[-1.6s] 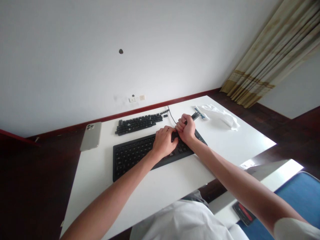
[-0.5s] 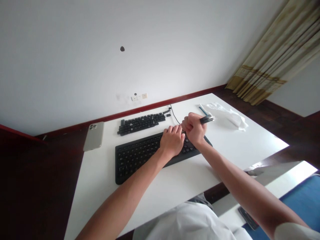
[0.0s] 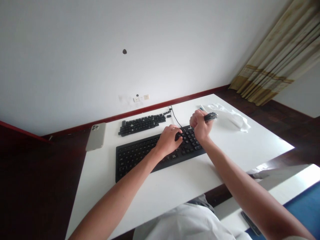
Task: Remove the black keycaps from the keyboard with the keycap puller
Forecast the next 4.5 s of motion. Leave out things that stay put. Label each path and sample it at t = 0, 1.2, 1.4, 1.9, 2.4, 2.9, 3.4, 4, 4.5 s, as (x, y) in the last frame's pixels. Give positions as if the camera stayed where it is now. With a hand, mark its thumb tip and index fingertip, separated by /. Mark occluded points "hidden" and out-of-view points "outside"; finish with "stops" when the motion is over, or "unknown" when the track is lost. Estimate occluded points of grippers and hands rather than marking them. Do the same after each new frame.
black keycap puller: (205, 119) (174, 105) stops
left hand: (181, 137)/(182, 133) (180, 137)/(182, 135) (180, 137)/(181, 135) (170, 124)/(172, 124) (159, 109)/(163, 112) (157, 111)/(163, 115) (156, 112)/(162, 114) (156, 112)/(163, 115) (157, 111)/(165, 113)
right hand: (192, 110)/(197, 122) (172, 109)/(171, 109) (172, 110)/(171, 109) (173, 108)/(173, 108) stops

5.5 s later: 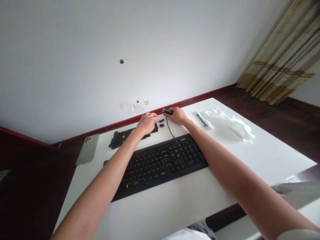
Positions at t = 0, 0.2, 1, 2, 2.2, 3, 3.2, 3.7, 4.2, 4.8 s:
black keycap puller: (169, 111) (168, 112) (168, 112) (167, 114) (166, 115) (166, 114) (165, 115) (162, 119) (165, 104) (179, 121)
small black keycap: (165, 115) (164, 115) (165, 115) (163, 119) (163, 119) (162, 120) (162, 120) stops
left hand: (151, 121)/(161, 121) (151, 122)/(161, 122) (150, 121)/(160, 120) (152, 121)/(161, 122) (152, 122)/(160, 122) (144, 127)/(153, 125) (156, 137)/(164, 137) (193, 184)/(195, 183) (193, 189)/(194, 188) (183, 175)/(170, 146)
right hand: (166, 115)/(167, 115) (166, 115)/(167, 115) (166, 115)/(167, 115) (165, 119)/(164, 117) (165, 121)/(163, 118) (164, 121)/(162, 118) (163, 122)/(163, 121) (160, 125)/(162, 124) (156, 108)/(160, 113) (171, 120)/(171, 123)

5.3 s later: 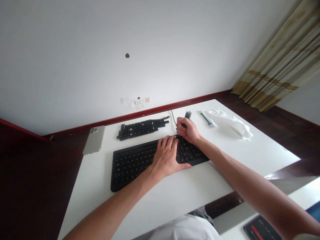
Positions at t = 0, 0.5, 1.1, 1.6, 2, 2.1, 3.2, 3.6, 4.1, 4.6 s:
black keycap puller: (186, 121) (194, 129) (198, 133) (193, 132) (194, 131) (194, 132) (202, 133) (211, 137) (189, 133) (180, 134)
small black keycap: hidden hidden hidden hidden hidden hidden (183, 135) (195, 133) hidden hidden
left hand: (191, 166)/(180, 141) (190, 165)/(180, 142) (189, 163)/(180, 141) (189, 162)/(180, 142) (183, 150)/(180, 141) (182, 149)/(180, 140) (184, 140)/(182, 133) (179, 143)/(180, 135) (177, 138)/(177, 138) (175, 134)/(173, 135)
right hand: (178, 120)/(182, 127) (184, 126)/(190, 134) (187, 133)/(186, 139) (182, 134)/(182, 142) (181, 131)/(184, 142) (181, 131)/(184, 142) (189, 126)/(191, 138) (199, 128)/(190, 131) (185, 134)/(181, 134) (179, 135)/(172, 134)

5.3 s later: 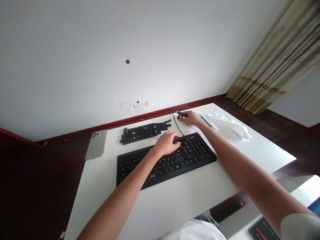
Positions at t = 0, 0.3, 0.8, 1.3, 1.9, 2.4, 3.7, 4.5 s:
black keycap puller: (183, 114) (182, 114) (201, 106) (197, 122) (194, 125) (199, 126) (198, 133) (193, 131)
left hand: (180, 143)/(179, 139) (180, 143)/(180, 139) (179, 143)/(181, 137) (197, 157)/(187, 143) (189, 149)/(186, 143) (185, 144)/(185, 143) (182, 142)/(185, 143) (179, 143)/(184, 139)
right hand: (180, 119)/(179, 117) (179, 119)/(178, 116) (192, 106)/(194, 112) (189, 123)/(196, 129) (186, 124)/(189, 134) (188, 131)/(189, 138) (192, 140)/(189, 141) (189, 140)/(189, 143)

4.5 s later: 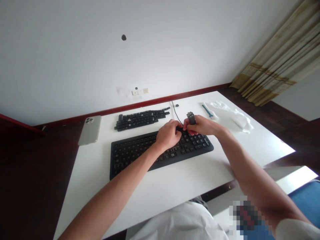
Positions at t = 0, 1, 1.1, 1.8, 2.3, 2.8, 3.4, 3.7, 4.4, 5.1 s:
black keycap puller: (192, 120) (198, 121) (197, 124) (194, 118) (190, 119) (196, 123) (214, 119) (218, 118) (196, 121) (187, 125)
small black keycap: hidden hidden hidden hidden hidden hidden (193, 124) (191, 125) (185, 127) (178, 127)
left hand: (176, 131)/(182, 128) (180, 132)/(185, 130) (180, 132)/(185, 130) (180, 132)/(183, 131) (184, 134)/(183, 124) (188, 134)/(189, 124) (190, 133)/(189, 123) (187, 135)/(189, 126) (186, 130)/(183, 128) (180, 125)/(182, 124)
right hand: (187, 129)/(187, 132) (188, 131)/(186, 132) (188, 132)/(186, 132) (183, 128)/(185, 131) (180, 120)/(186, 129) (183, 121)/(187, 130) (199, 111)/(198, 123) (206, 111)/(199, 116) (191, 123)/(188, 125) (182, 127)/(182, 124)

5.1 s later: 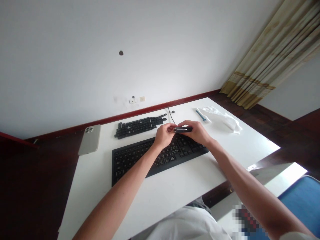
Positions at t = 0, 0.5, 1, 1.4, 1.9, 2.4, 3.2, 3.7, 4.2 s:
black keycap puller: (183, 129) (187, 118) (179, 108) (179, 109) (178, 109) (181, 105) (189, 113) (189, 115) (195, 115)
small black keycap: (175, 131) (176, 118) (176, 110) stops
left hand: (177, 130)/(179, 128) (179, 131)/(181, 129) (178, 132)/(182, 131) (179, 132)/(182, 131) (178, 133)/(182, 131) (176, 133)/(181, 130) (181, 131)/(180, 130) (181, 130)/(181, 131) (180, 137)/(178, 134)
right hand: (179, 131)/(178, 128) (186, 120)/(185, 117) (177, 111)/(176, 109) (177, 111)/(176, 109) (176, 112)/(175, 110) (177, 107)/(177, 105) (182, 111)/(180, 121) (184, 109)/(181, 116) (186, 111)/(187, 118)

